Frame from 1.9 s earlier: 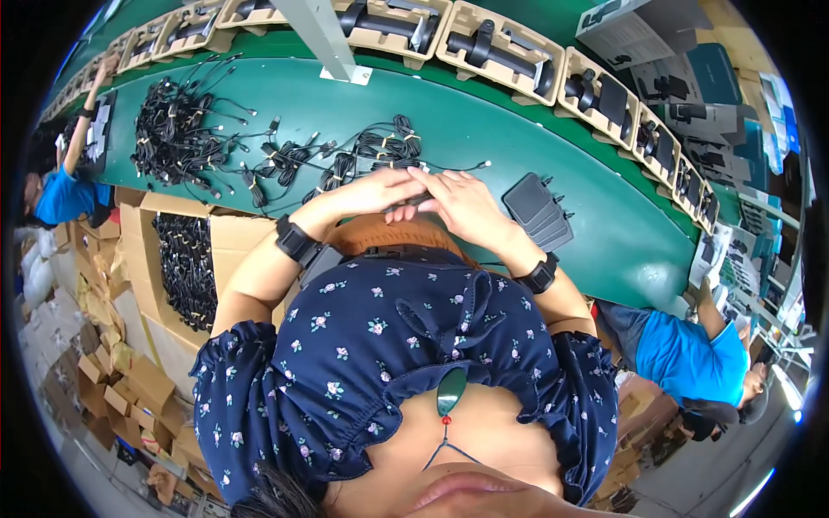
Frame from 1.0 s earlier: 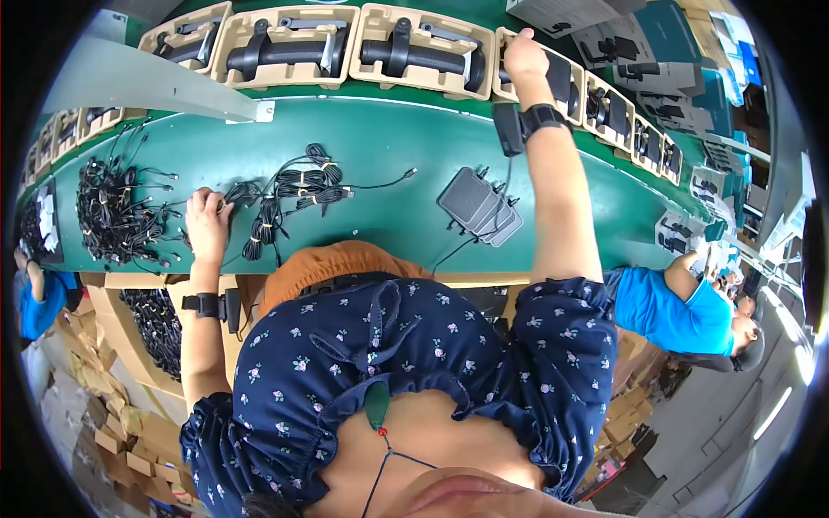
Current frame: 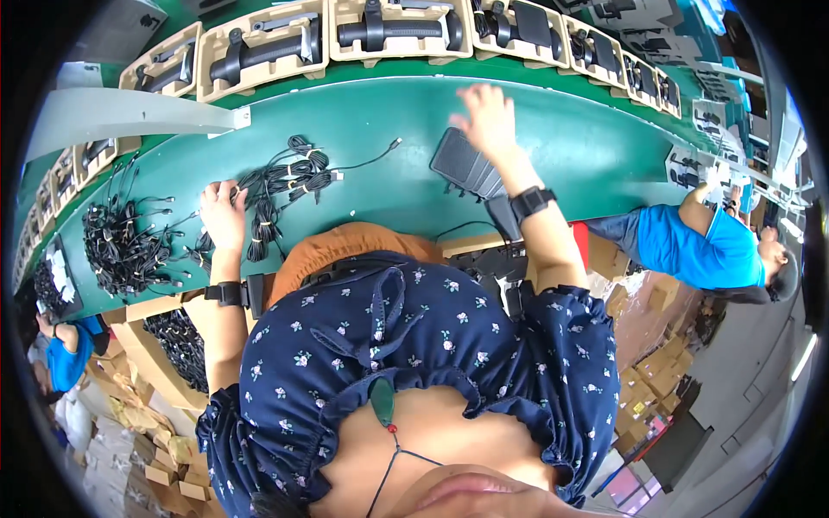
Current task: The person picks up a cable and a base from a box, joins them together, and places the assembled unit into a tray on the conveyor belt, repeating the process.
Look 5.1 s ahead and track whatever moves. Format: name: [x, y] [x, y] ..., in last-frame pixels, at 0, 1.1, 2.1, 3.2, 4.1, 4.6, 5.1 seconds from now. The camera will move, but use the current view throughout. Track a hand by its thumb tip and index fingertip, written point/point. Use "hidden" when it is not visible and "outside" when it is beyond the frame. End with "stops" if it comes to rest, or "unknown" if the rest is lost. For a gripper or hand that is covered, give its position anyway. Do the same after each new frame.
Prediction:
flat black base plate: [453, 154] [454, 10] [470, 16] stops
bundled black cable: hidden [312, 177] [321, 115] [356, 130] [415, 16] [427, 9] [407, 8]
left hand: [245, 193]/[236, 186] [317, 187]/[309, 172] [321, 157]/[300, 127] [249, 203]/[230, 191] [269, 229]/[238, 217] [276, 190]/[247, 176] [292, 148]/[260, 134]
right hand: [457, 120]/[461, 89] outside [329, 122]/[327, 119] [362, 130]/[355, 119] [434, 6]/[430, 7] [410, 14]/[413, 11] [392, 8]/[401, 1]

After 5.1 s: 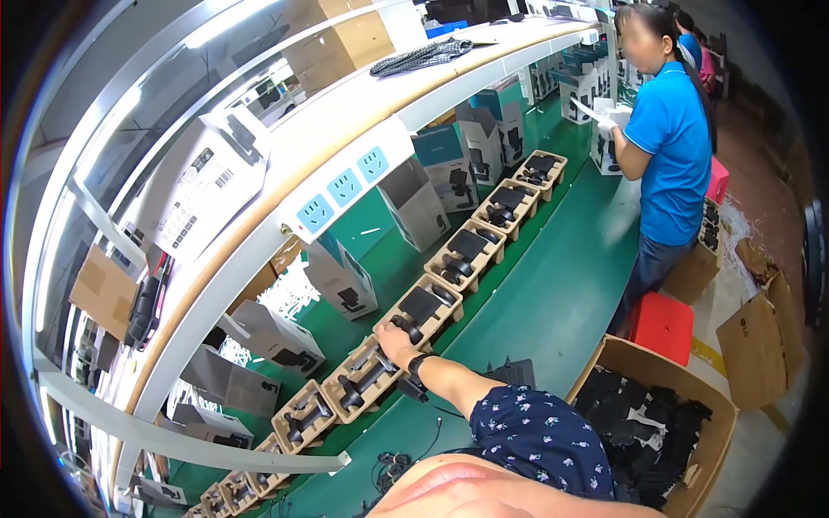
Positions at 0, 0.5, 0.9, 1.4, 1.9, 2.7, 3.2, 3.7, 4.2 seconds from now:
flat black base plate: [480, 378] [480, 378] [480, 378] [480, 378] [451, 408] [374, 459] [377, 427] [363, 354] [366, 365]
bundled black cable: hidden hidden hidden hidden hidden [350, 462] [375, 477] [384, 496] [368, 485]
left hand: [404, 445]/[379, 445] [398, 464]/[372, 464] [406, 511]/[381, 512] [378, 498]/[368, 499] [373, 491]/[366, 492] [358, 457]/[360, 457] [385, 474]/[389, 475] [390, 504]/[388, 497] [371, 492]/[370, 484]
right hand: [387, 334]/[388, 326] [392, 339]/[390, 334] [407, 355]/[398, 345] [474, 431]/[464, 395] [461, 412]/[452, 387] [389, 445]/[390, 442] [395, 405]/[393, 398] [374, 331]/[369, 325] [379, 353]/[370, 343]

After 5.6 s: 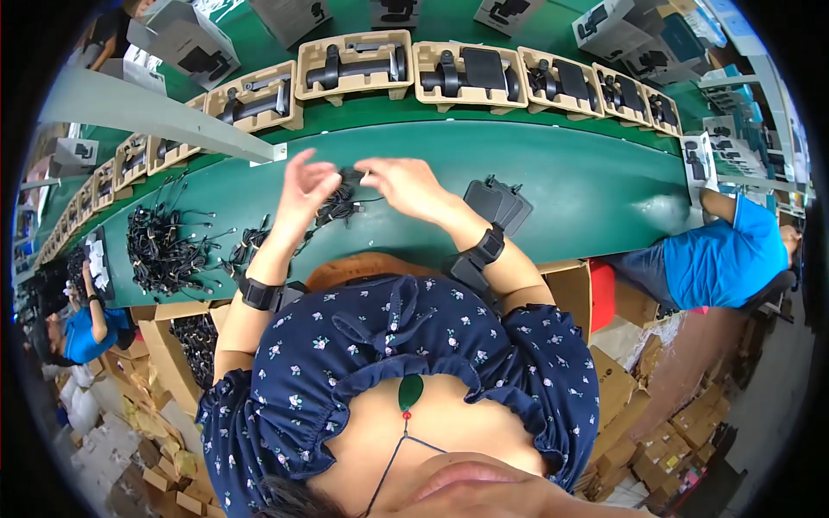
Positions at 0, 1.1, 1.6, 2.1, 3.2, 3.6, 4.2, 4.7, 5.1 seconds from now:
flat black base plate: [484, 202] [484, 202] [484, 202] [484, 202] [484, 202] [459, 190] [432, 58] [450, 51] [450, 51]
bundled black cable: [347, 177] [395, 150] [462, 68] [449, 73] [461, 79] [461, 79] [461, 79] [461, 79] [497, 75]
left hand: [338, 183]/[318, 158] [325, 213]/[322, 211] [311, 226]/[306, 227] [311, 228]/[305, 230] [318, 196]/[327, 179] [310, 205]/[309, 191] [315, 217]/[317, 206] stops
right hand: [370, 182]/[364, 158] [403, 157]/[409, 139] [463, 68]/[478, 65] [456, 65]/[460, 60] [471, 189]/[459, 156] [455, 192]/[454, 174] [436, 49]/[440, 36] [483, 77]/[483, 65] [499, 81]/[499, 74]

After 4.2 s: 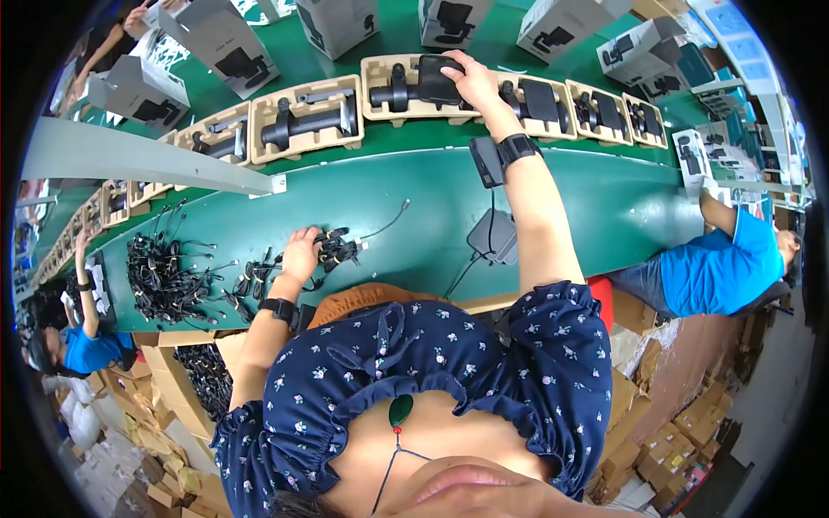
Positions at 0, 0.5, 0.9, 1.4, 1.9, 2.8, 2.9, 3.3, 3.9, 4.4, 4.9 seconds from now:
flat black base plate: [439, 79] [458, 73] stops
bundled black cable: hidden hidden hidden [319, 238] [360, 172] [349, 262] [350, 263] [414, 158] [410, 87] [409, 84] [405, 78]
left hand: [319, 246]/[320, 234] [320, 246]/[322, 234] [317, 247]/[318, 234] [317, 239]/[316, 229] [325, 227]/[327, 220] [349, 244]/[347, 263] [351, 248]/[350, 265] [312, 249]/[302, 239] [306, 263]/[297, 255] [300, 262]/[290, 254] [296, 263]/[284, 258]
right hand: [443, 69]/[447, 54] [493, 98]/[492, 86] [508, 101]/[509, 94] [427, 151]/[432, 136] [362, 183]/[353, 184] [357, 276]/[343, 237] [358, 275]/[345, 240] [412, 156]/[411, 154] [417, 72]/[430, 79] [414, 71]/[420, 72] [403, 79]/[409, 70]

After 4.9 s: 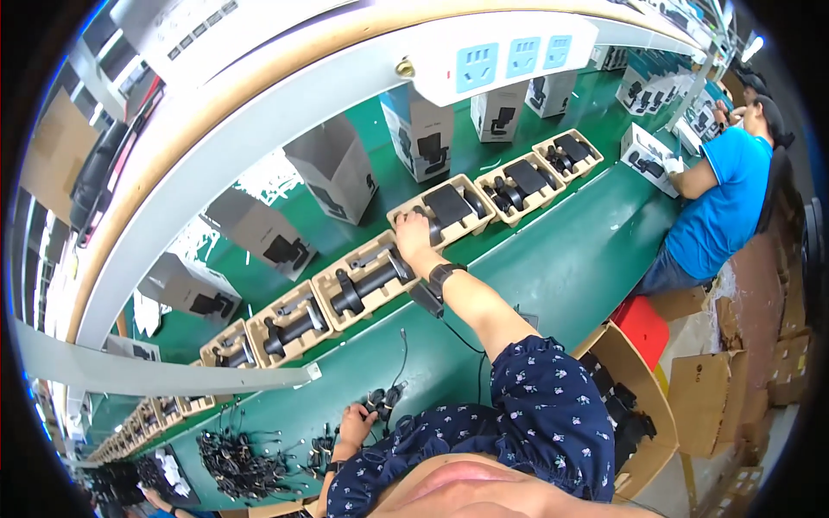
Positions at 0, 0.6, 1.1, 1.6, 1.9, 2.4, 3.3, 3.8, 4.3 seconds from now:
flat black base plate: [520, 320] [520, 320] [520, 320] [481, 333] [459, 333] [373, 265] [301, 355] stops
bundled black cable: hidden hidden [354, 400] [354, 400] [353, 405] [347, 407] [336, 401] [339, 366] [346, 378]
left hand: [378, 415]/[365, 414] [369, 424]/[356, 419] [354, 417]/[340, 404] [359, 423]/[340, 411] [357, 428]/[342, 425] [342, 422]/[337, 417] [321, 414]/[328, 408] [331, 419]/[318, 405] [325, 408]/[302, 394]
right hand: [405, 225]/[406, 216] [412, 234]/[416, 220] [525, 303]/[536, 289] [490, 360]/[481, 311] [470, 330]/[475, 305] [379, 229]/[375, 221] [330, 398]/[318, 386] [333, 372]/[337, 368] [338, 377]/[339, 379]

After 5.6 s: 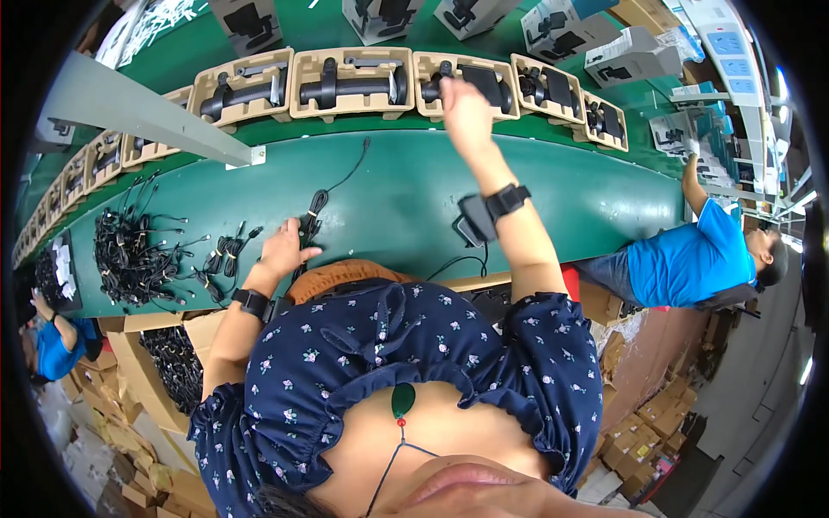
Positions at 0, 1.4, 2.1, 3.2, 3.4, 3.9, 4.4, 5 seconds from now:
flat black base plate: [466, 229] [466, 229] [470, 204] [432, 66] stops
bundled black cable: [440, 85] [473, 81] [504, 84] stops
bundled black cable: [316, 207] [316, 207] [316, 207] [325, 203] [325, 202] [350, 156] [376, 139] [356, 160]
left hand: [318, 248]/[297, 227] [324, 258]/[305, 243] [311, 236]/[290, 231] [307, 222]/[299, 222] [309, 215]/[303, 208] [319, 197]/[287, 154] [353, 213]/[357, 212] [281, 189]/[259, 159]
right hand: [443, 87]/[445, 93] [464, 71]/[468, 62] [465, 239]/[460, 188] [432, 73]/[436, 54] [364, 127]/[365, 103] [363, 162]/[359, 160] [371, 144]/[366, 146] [356, 162]/[362, 170]

